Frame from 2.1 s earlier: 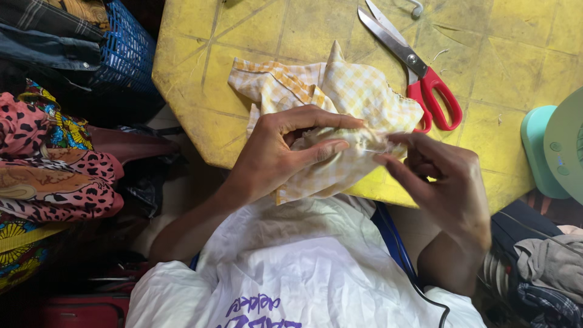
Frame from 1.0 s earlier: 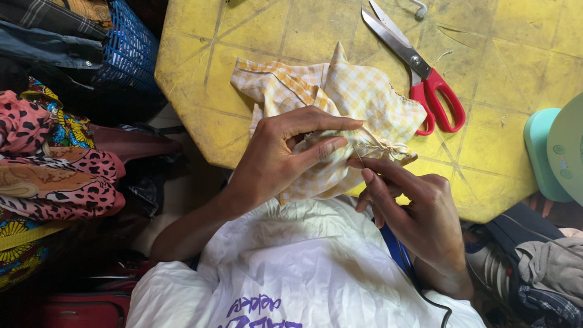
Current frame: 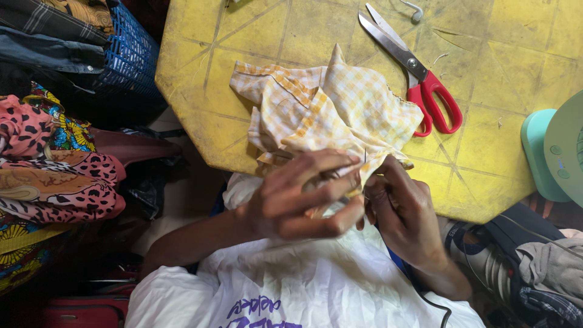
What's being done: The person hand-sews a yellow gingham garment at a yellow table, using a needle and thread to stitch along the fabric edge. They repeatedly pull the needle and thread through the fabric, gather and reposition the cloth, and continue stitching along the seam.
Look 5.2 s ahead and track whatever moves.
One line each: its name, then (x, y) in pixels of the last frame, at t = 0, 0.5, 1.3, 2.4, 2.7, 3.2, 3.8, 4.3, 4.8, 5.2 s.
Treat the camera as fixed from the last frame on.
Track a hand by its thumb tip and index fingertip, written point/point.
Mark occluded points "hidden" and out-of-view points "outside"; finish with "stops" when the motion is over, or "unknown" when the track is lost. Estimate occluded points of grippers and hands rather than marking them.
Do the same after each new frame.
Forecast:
sewing needle with thread: (365, 157) hidden hidden hidden hidden (349, 136) (357, 129) (363, 124) (356, 135) (350, 144)
left hand: (357, 205)/(356, 202) (353, 203)/(341, 189) (334, 156)/(330, 137) (323, 85)/(312, 59) (325, 93)/(315, 62) (333, 97)/(322, 70) (322, 78)/(309, 54) (327, 105)/(314, 71) (324, 108)/(311, 73) (326, 118)/(312, 81)
right hand: (367, 179)/(365, 185) (351, 205)/(353, 185) (342, 216)/(339, 194) (353, 174)/(345, 163) (368, 158)/(365, 152) (354, 160)/(352, 155) (412, 185)/(393, 165) (370, 138)/(370, 122) (362, 137)/(363, 130) (381, 117)/(380, 129)

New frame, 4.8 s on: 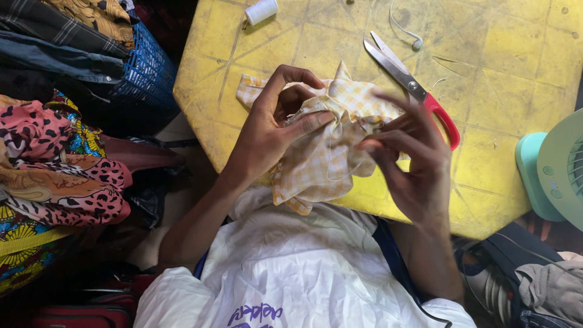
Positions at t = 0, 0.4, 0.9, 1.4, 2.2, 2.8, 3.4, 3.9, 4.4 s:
sewing needle with thread: (357, 147) (352, 155) (345, 165) (339, 153) (343, 152) hidden hidden hidden (384, 158)
left hand: (328, 121)/(317, 88) (330, 130)/(318, 95) (328, 132)/(317, 98) (331, 141)/(319, 107) (345, 206)/(338, 191) (346, 203)/(334, 197) (349, 201)/(339, 199) (347, 200)/(338, 196) (341, 202)/(332, 196)
right hand: (363, 149)/(365, 142) (382, 131)/(381, 142) (347, 180)/(330, 162) (345, 173)/(326, 164) (350, 192)/(337, 173) (355, 188)/(354, 180) (358, 167)/(356, 157) (418, 119)/(424, 110) (375, 162)/(373, 144)

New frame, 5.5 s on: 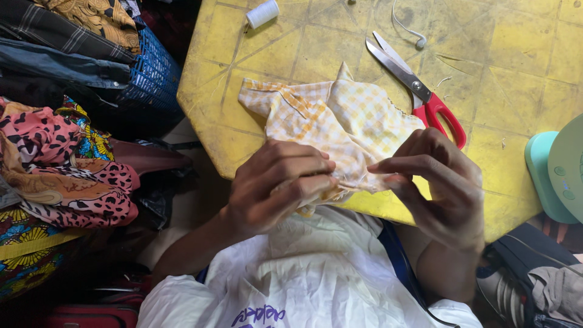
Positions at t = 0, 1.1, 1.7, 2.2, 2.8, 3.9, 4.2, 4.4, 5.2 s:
yellow gingham garment: (333, 131) (333, 132) (336, 134) (336, 137) stops
sewing needle with thread: hidden (350, 180) (359, 166) (346, 185) hidden (362, 218) (359, 208) (358, 202) (351, 179)
left hand: (329, 190)/(330, 176) (330, 199)/(322, 192) (334, 188)/(325, 156) (338, 171)/(320, 142) (334, 155)/(318, 129) (331, 155)/(317, 128) (332, 160)/(318, 124) (335, 172)/(326, 130) (336, 167)/(326, 133)
right hand: (380, 177)/(379, 160) (362, 192)/(362, 165) (374, 177)/(369, 176) (378, 170)/(369, 144) (425, 203)/(429, 197) (364, 230)/(365, 214) (376, 176)/(376, 159) (389, 160)/(391, 145) (355, 198)/(343, 174)

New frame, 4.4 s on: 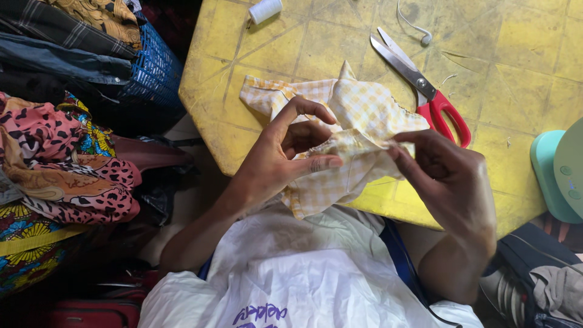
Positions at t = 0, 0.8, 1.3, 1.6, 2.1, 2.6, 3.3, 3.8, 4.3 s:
sewing needle with thread: (361, 198) (354, 174) (356, 174) hidden hidden hidden hidden hidden hidden
left hand: (339, 167)/(330, 124) (340, 161)/(330, 127) (338, 174)/(326, 139) (343, 210)/(348, 196) (356, 228)/(359, 230) (353, 232)/(353, 234) (346, 221)/(347, 225) (338, 201)/(339, 206) (339, 200)/(338, 210)
right hand: (394, 156)/(396, 140) (359, 194)/(346, 170) (362, 190)/(350, 176) (364, 189)/(360, 189) (368, 201)/(359, 181) (360, 188)/(365, 168) (384, 192)/(385, 166) (402, 165)/(411, 153) (434, 148)/(430, 127)

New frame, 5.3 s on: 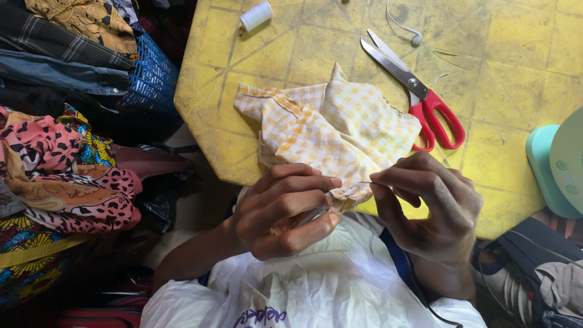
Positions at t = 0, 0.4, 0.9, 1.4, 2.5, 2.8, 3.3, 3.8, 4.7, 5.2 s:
sewing needle with thread: (366, 182) (356, 189) (353, 190) (351, 190) hidden hidden hidden hidden hidden (330, 169)
left hand: (338, 213)/(334, 218) (333, 215)/(333, 221) (329, 194)/(322, 163) (333, 184)/(323, 153) (329, 165)/(318, 138) (332, 172)/(321, 133) (325, 159)/(317, 124) (319, 151)/(314, 121) (318, 141)/(306, 109) (316, 157)/(304, 122)
right hand: (371, 175)/(381, 169) (365, 188)/(368, 179) (352, 200)/(366, 181) (359, 187)/(363, 176) (353, 181)/(363, 154) (349, 171)/(357, 161) (380, 202)/(369, 193) (366, 197)/(367, 181) (365, 215)/(337, 173) (335, 184)/(325, 177)

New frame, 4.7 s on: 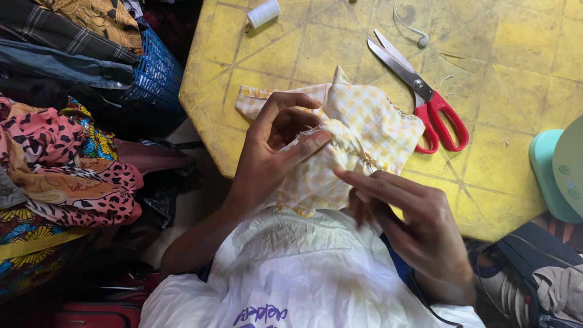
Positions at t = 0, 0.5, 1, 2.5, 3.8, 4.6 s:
sewing needle with thread: hidden (337, 168) hidden hidden (379, 176) (395, 178)
left hand: (326, 139)/(314, 107) (324, 156)/(313, 120) (325, 168)/(311, 132) (332, 225)/(328, 214) (334, 227)/(322, 243) (332, 227)/(332, 239)
right hand: (370, 216)/(343, 172) (342, 183)/(331, 176) (343, 181)/(334, 178) (359, 198)/(352, 175) (418, 204)/(408, 197) (428, 165)/(410, 174)

